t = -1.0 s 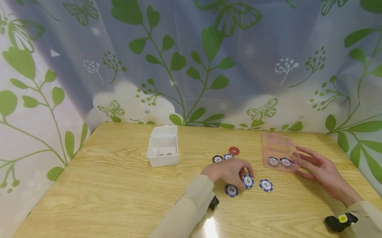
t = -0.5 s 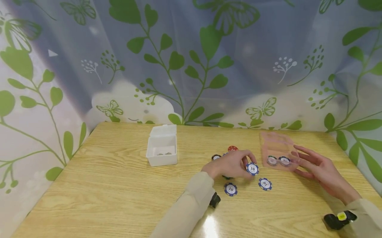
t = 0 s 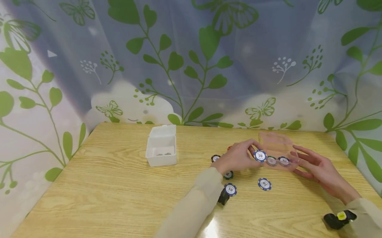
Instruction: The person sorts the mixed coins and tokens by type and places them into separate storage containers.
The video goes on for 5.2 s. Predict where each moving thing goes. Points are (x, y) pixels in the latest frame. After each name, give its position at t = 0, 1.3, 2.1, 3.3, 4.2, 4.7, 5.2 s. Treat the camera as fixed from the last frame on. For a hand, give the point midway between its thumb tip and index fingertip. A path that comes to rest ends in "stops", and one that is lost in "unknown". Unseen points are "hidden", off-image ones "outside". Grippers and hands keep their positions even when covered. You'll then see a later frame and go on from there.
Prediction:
blue poker chip: (260, 156) hidden (273, 161) stops
left hand: (260, 156) (271, 148) (264, 151) (263, 177) (263, 183) stops

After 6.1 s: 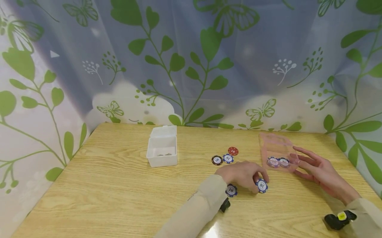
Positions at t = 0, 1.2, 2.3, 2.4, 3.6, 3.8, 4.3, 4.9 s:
blue poker chip: (261, 186) (267, 155) (275, 161) (285, 167) stops
left hand: (259, 185) (266, 155) (270, 150) (270, 150) (235, 146) (234, 146) (233, 149) (232, 149)

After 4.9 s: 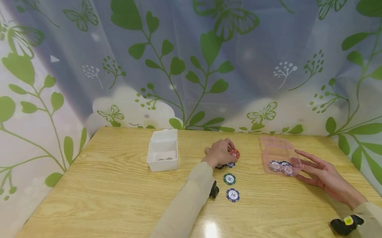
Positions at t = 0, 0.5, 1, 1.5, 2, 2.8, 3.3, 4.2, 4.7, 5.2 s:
red poker chip: (234, 154) (234, 154) (235, 155) (235, 154) (239, 148) (249, 148) (259, 150) (272, 154) (273, 168) (273, 168)
left hand: (233, 153) (235, 153) (235, 153) (236, 153) (239, 148) (248, 148) (258, 151) (270, 154) (269, 154) (261, 153)

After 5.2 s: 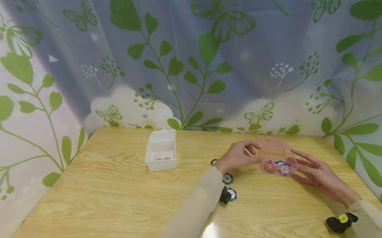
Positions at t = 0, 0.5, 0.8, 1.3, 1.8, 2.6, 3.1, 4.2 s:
left hand: (258, 153) (249, 152) (244, 151) (236, 150) (230, 152) (228, 156) (228, 159) (228, 161)

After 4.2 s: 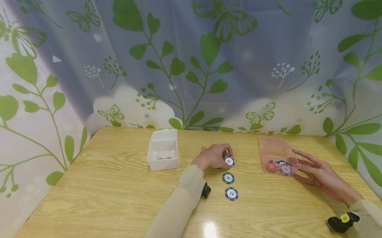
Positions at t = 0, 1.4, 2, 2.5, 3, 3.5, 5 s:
blue poker chip: (229, 161) (229, 162) (236, 157) (243, 156) (251, 156) (258, 155) (271, 156)
left hand: (229, 161) (229, 161) (236, 156) (243, 156) (251, 155) (257, 155) (271, 155)

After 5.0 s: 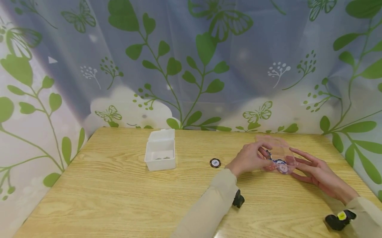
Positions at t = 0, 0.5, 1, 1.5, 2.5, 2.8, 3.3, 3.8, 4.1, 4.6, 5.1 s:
blue poker chip: (268, 155) (269, 164) stops
left hand: (268, 154) (268, 155) (264, 152) (255, 151) (237, 150) (230, 150) (222, 153) (217, 160) stops

